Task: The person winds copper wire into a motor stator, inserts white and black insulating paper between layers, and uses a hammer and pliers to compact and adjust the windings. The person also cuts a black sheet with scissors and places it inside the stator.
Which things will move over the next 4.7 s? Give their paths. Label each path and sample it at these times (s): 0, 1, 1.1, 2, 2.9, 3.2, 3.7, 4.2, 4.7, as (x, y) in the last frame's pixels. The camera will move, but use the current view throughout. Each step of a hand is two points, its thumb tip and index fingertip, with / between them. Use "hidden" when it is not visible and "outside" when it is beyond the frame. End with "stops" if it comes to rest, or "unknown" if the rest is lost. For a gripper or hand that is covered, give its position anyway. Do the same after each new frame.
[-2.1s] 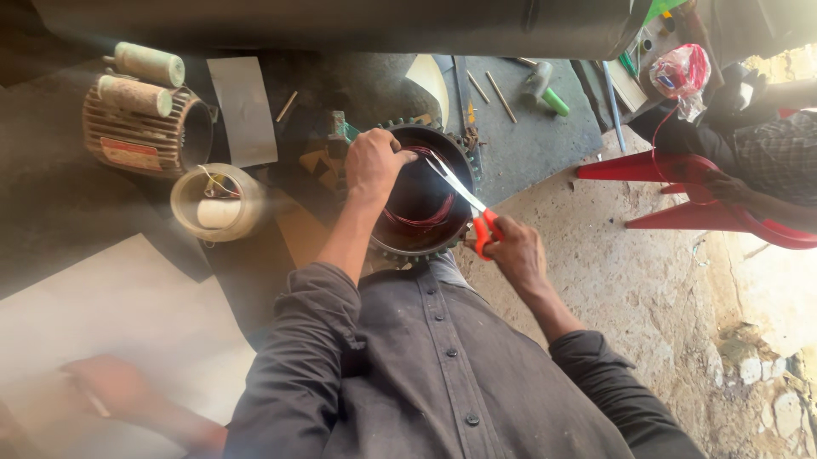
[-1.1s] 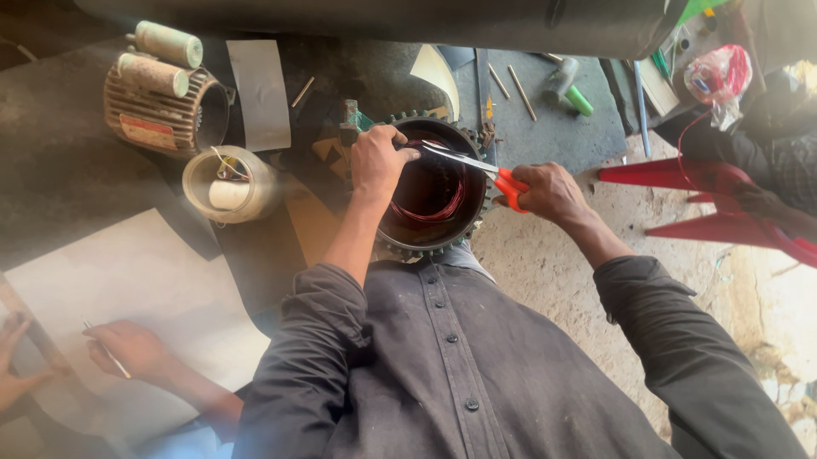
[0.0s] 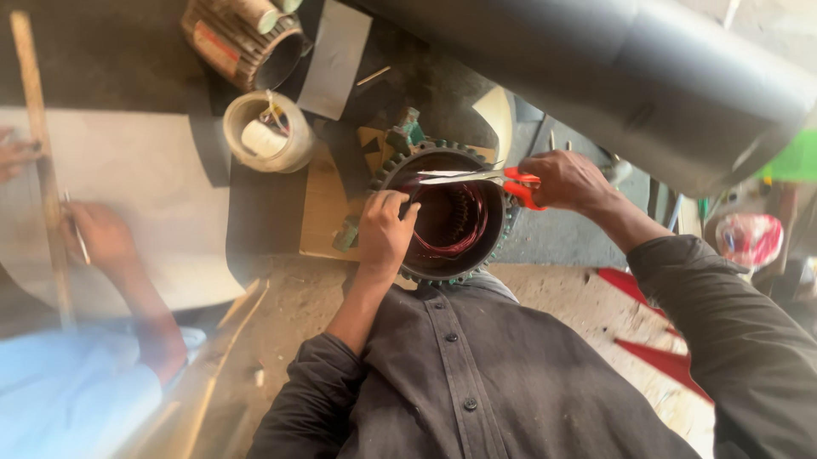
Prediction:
orange-handled scissors: (492, 177) (448, 140) (450, 137) (421, 154) (551, 190) (566, 200) (559, 191) stops
green-handled hammer: (615, 172) (615, 172) (615, 172) (615, 172) (615, 172) (615, 172) (615, 172) (613, 191) (591, 199)
left hand: (416, 207)/(405, 199) (408, 217)/(397, 215) (403, 218)/(395, 217) (391, 223)/(385, 222) (516, 171)/(491, 162) (497, 205)/(481, 194) (492, 175)/(486, 162) (420, 187)/(446, 128) (417, 184)/(441, 125)
right hand: (532, 189)/(516, 171) (479, 120)/(477, 104) (482, 119)/(478, 104) (448, 124)/(432, 119) (540, 220)/(562, 197) (552, 233)/(570, 215) (572, 229)/(575, 211) (602, 210)/(628, 182) (571, 202)/(579, 205)

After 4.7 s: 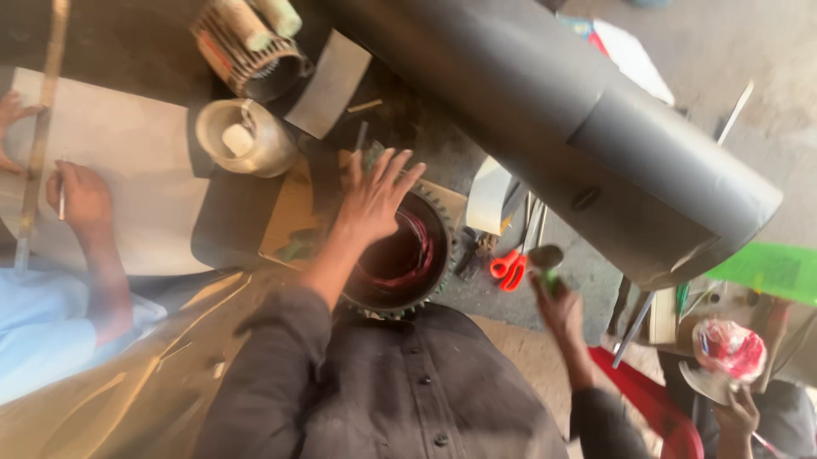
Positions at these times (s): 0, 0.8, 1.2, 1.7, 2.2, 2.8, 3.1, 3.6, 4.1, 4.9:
green-handled hammer: (548, 266) (407, 197) (421, 205) (421, 192) (394, 216) (426, 229) (431, 224) (423, 254) (398, 245) (553, 289)
left hand: (381, 215)/(413, 165) (374, 202)/(357, 181) (366, 198)/(359, 177) (364, 208)/(350, 179) (378, 218)/(347, 186) (370, 215)/(349, 188) (371, 218)/(348, 191) (384, 221)/(348, 178) (379, 211)/(351, 174) (452, 250)/(454, 220)
right hand: (533, 265)/(543, 270) (411, 200)/(428, 210) (415, 225)/(435, 227) (414, 216)/(431, 216) (399, 220)/(418, 223) (422, 227)/(441, 229) (428, 245)/(448, 238) (439, 260)/(447, 237) (419, 253)/(432, 229) (540, 279)/(552, 297)

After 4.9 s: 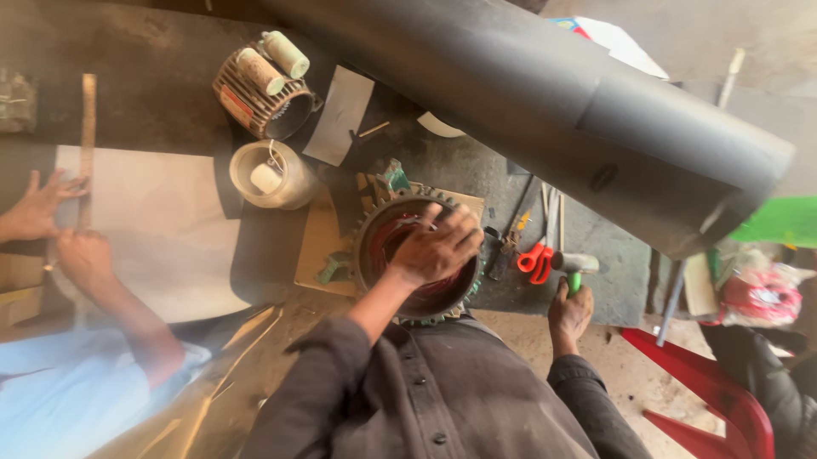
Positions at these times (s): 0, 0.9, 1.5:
left hand: (475, 246)/(472, 218) (330, 268)/(325, 262) (367, 372)/(350, 374)
right hand: (562, 263)/(577, 278) (543, 289)/(579, 290) (455, 369)/(472, 363)

